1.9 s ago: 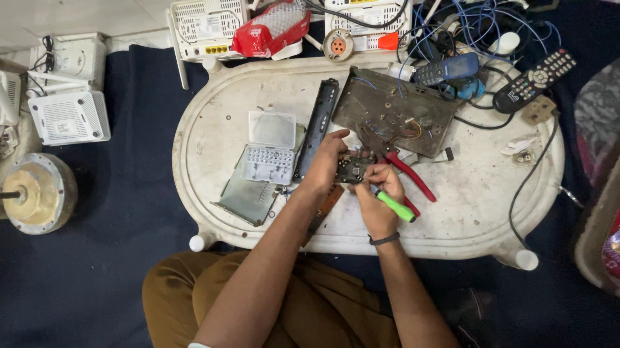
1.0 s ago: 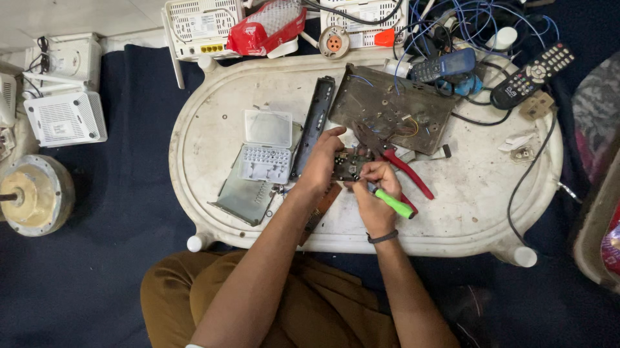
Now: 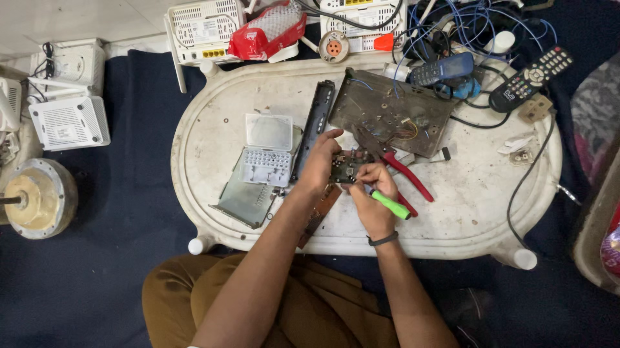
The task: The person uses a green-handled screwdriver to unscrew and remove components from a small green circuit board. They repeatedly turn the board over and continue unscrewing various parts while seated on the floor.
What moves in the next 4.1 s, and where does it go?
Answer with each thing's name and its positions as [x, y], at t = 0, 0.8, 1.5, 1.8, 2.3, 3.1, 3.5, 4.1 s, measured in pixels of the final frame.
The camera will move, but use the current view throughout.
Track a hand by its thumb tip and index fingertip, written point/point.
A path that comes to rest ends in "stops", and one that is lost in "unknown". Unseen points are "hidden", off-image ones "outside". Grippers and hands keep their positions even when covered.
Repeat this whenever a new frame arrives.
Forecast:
green-handled screwdriver: [385, 200] [395, 198] [381, 202] [385, 202] [386, 198] [407, 202] [372, 200] [408, 200]
small green circuit board: [348, 168] [341, 165] [341, 166] [342, 168] [342, 166] [349, 161] [351, 154] [373, 152]
left hand: [334, 147]/[342, 131] [323, 141]/[336, 124] [323, 142]/[335, 127] [323, 142]/[337, 127] [322, 138]/[335, 126] [334, 136]/[347, 123] [334, 128]/[355, 127] [344, 139]/[354, 144]
right hand: [352, 183]/[362, 180] [361, 177]/[370, 175] [355, 179]/[363, 181] [355, 181]/[364, 182] [356, 178]/[365, 178] [391, 169]/[395, 160] [355, 178]/[367, 157] [378, 168]/[388, 148]

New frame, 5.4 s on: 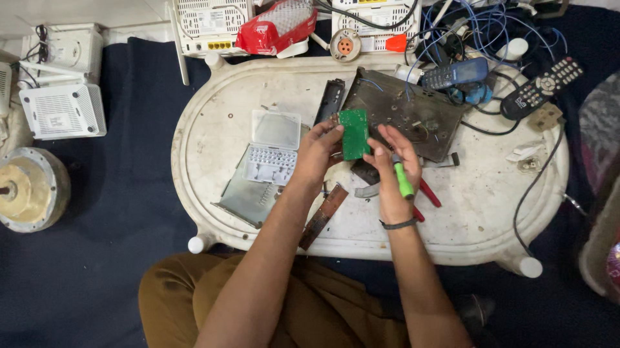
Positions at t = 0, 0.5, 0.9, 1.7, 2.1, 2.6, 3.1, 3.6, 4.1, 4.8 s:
green-handled screwdriver: [401, 174] [384, 175] [372, 185] [411, 186] [405, 185] [392, 191] [396, 193] [398, 192] stops
small green circuit board: [354, 134] [356, 134] [356, 138] [378, 133] [371, 134] stops
left hand: [340, 128]/[343, 125] [343, 133]/[340, 122] [340, 129]/[344, 127] [358, 141]/[358, 133] [360, 147]/[366, 129] [357, 144]/[361, 133] [362, 150]/[365, 129] stops
right hand: [380, 149]/[389, 129] [362, 153]/[374, 133] [354, 159]/[366, 137] [391, 153]/[386, 150] [392, 152]/[384, 139] [368, 167]/[378, 157] [375, 158]/[384, 157] stops

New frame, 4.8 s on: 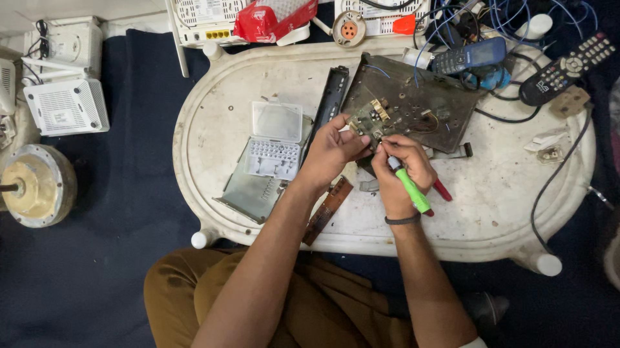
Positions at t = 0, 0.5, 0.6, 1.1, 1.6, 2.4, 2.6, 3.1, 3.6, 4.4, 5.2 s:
left hand: [367, 138]/[369, 115] [366, 142]/[369, 121] [367, 141]/[370, 123] [369, 142]/[371, 125] stops

